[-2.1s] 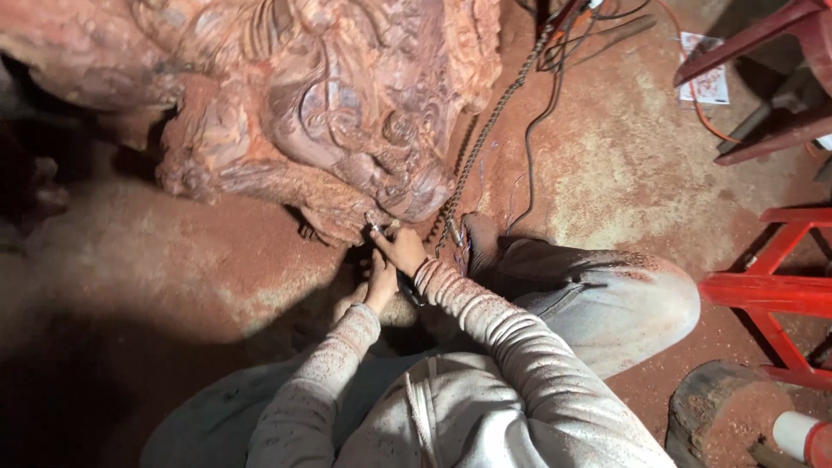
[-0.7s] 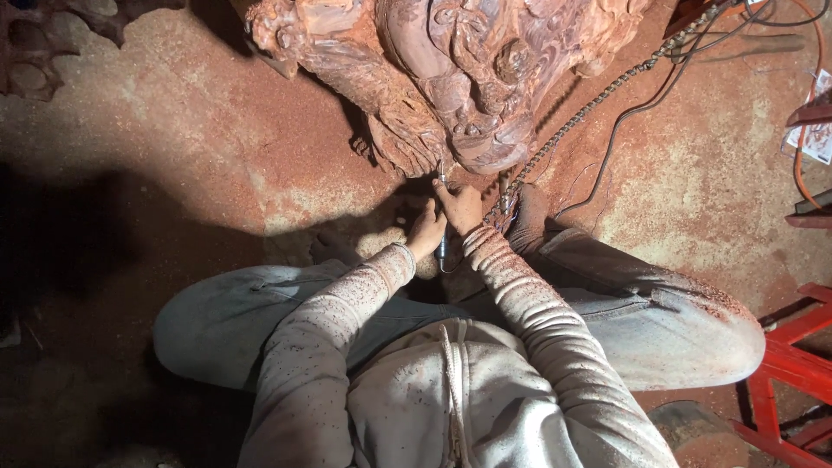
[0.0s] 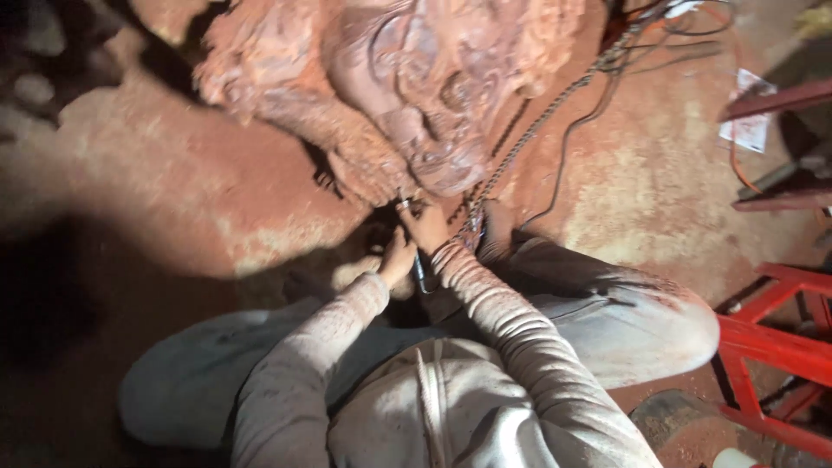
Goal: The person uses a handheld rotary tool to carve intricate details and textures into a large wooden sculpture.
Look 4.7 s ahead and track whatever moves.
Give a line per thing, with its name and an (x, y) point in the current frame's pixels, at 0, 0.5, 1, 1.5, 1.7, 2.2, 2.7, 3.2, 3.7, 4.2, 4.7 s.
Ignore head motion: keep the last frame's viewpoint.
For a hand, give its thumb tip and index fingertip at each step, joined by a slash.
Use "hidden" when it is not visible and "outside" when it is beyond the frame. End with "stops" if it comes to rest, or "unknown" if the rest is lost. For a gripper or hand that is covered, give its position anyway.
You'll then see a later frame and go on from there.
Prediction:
handheld rotary carving tool: (413, 244) (410, 243) (411, 235) (408, 233) (409, 233) (407, 234) (407, 234) (411, 253) (389, 232) (385, 225) (384, 223)
left hand: (414, 236)/(403, 229) (414, 231)/(406, 229) (408, 232)/(400, 228) (400, 226)/(398, 227) (407, 225)/(400, 222) (398, 221)/(396, 222) (390, 218)/(396, 224) (414, 242)/(402, 239) (397, 235)/(387, 241) (393, 228)/(383, 235) (394, 228)/(384, 234)
right hand: (399, 207)/(406, 213) (391, 208)/(403, 213) (387, 205)/(401, 212) (386, 207)/(399, 212) (386, 204)/(400, 213) (385, 205)/(399, 211) (384, 202)/(398, 211) (391, 220)/(401, 225) (392, 208)/(395, 214) stops

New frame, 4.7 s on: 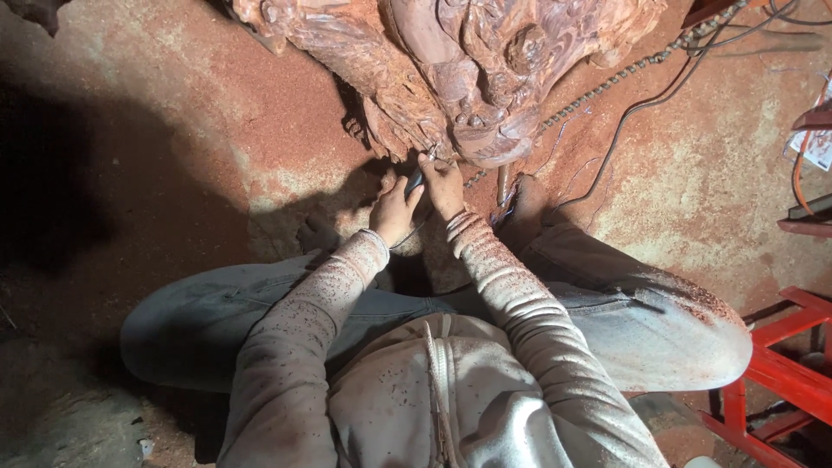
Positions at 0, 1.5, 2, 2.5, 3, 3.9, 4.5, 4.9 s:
left hand: (425, 188)/(413, 193) (427, 188)/(416, 186) (427, 189)/(415, 181) (426, 187)/(415, 183) (429, 189)/(418, 188) (431, 190)/(425, 182) (426, 189)/(416, 175) (422, 199)/(413, 186)
right hand: (422, 158)/(422, 172) (425, 154)/(422, 177) (429, 154)/(425, 175) (429, 153)/(426, 174) (432, 158)/(428, 177) (436, 147)/(428, 168) (428, 144)/(421, 159) (413, 157)/(413, 174)

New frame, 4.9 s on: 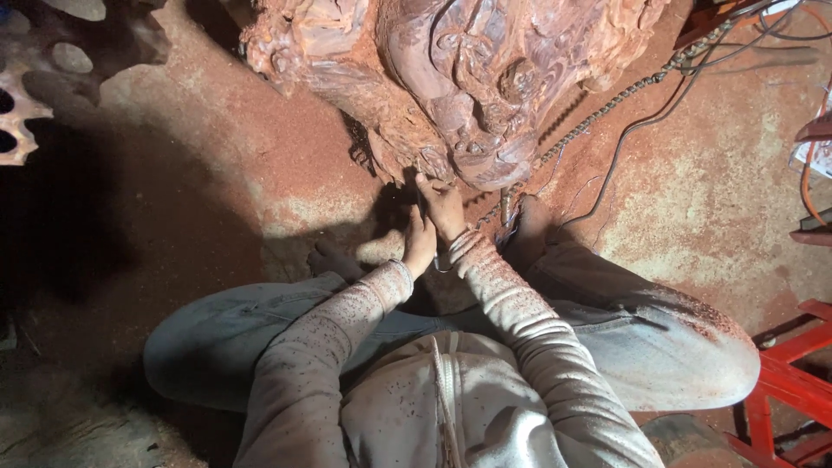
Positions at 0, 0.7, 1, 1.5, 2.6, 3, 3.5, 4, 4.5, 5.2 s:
handheld rotary carving tool: (428, 214) (441, 209) (441, 210) (443, 210) (441, 209) (440, 208) (440, 208) (441, 211) (446, 221) (441, 222)
left hand: (428, 217)/(419, 204) (453, 207)/(450, 192) (452, 211)/(453, 201) (454, 205)/(451, 200) (451, 203)/(449, 195) (453, 208)/(455, 194) (454, 205)/(455, 193) (452, 205)/(451, 200) (452, 207)/(448, 202) (452, 209)/(437, 198)
right hand: (417, 177)/(418, 193) (429, 173)/(441, 189) (431, 176)/(443, 190) (432, 174)/(441, 186) (430, 173)/(441, 187) (430, 170)/(440, 184) (429, 171)/(440, 186) (431, 171)/(442, 186) (439, 176)/(444, 191) (440, 177)/(444, 192)

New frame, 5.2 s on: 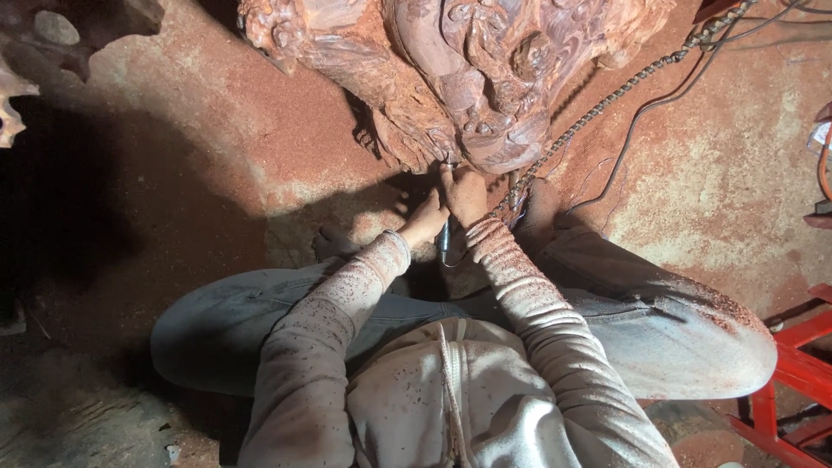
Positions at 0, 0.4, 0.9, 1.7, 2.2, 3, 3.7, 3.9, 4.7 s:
handheld rotary carving tool: (446, 212) (445, 210) (442, 207) (430, 187) (436, 205) stops
left hand: (457, 200)/(442, 188) (450, 202)/(434, 188) (446, 201)/(442, 191) (438, 188)/(431, 189) (437, 197)/(435, 191) (439, 192)/(436, 188) stops
right hand: (445, 166)/(449, 182) (442, 164)/(445, 180) (446, 165)/(445, 186) (436, 158)/(436, 177) (431, 166)/(433, 177) (434, 162)/(436, 177) stops

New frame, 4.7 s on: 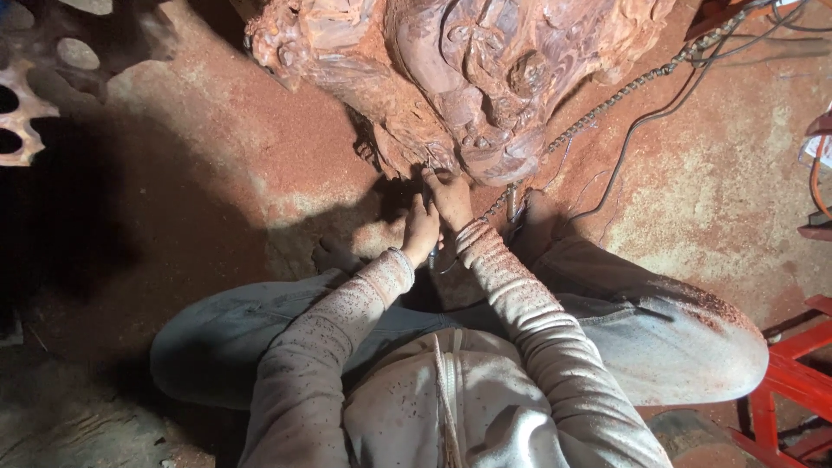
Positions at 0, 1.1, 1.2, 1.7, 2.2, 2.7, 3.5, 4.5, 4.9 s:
handheld rotary carving tool: (430, 214) (431, 223) (432, 226) (436, 230) (436, 221) stops
left hand: (431, 202)/(429, 200) (435, 208)/(432, 209) (438, 214)/(434, 213) (438, 225)/(427, 212) (441, 206)/(435, 205) (442, 206)/(440, 206) (443, 212)/(434, 202) (447, 210)/(443, 207) (449, 212)/(445, 211)
right hand: (426, 172)/(426, 189) (429, 180)/(432, 193) (432, 183)/(434, 193) (424, 191)/(429, 199) (421, 182)/(433, 194) (424, 182)/(438, 194) (434, 180)/(442, 192) stops

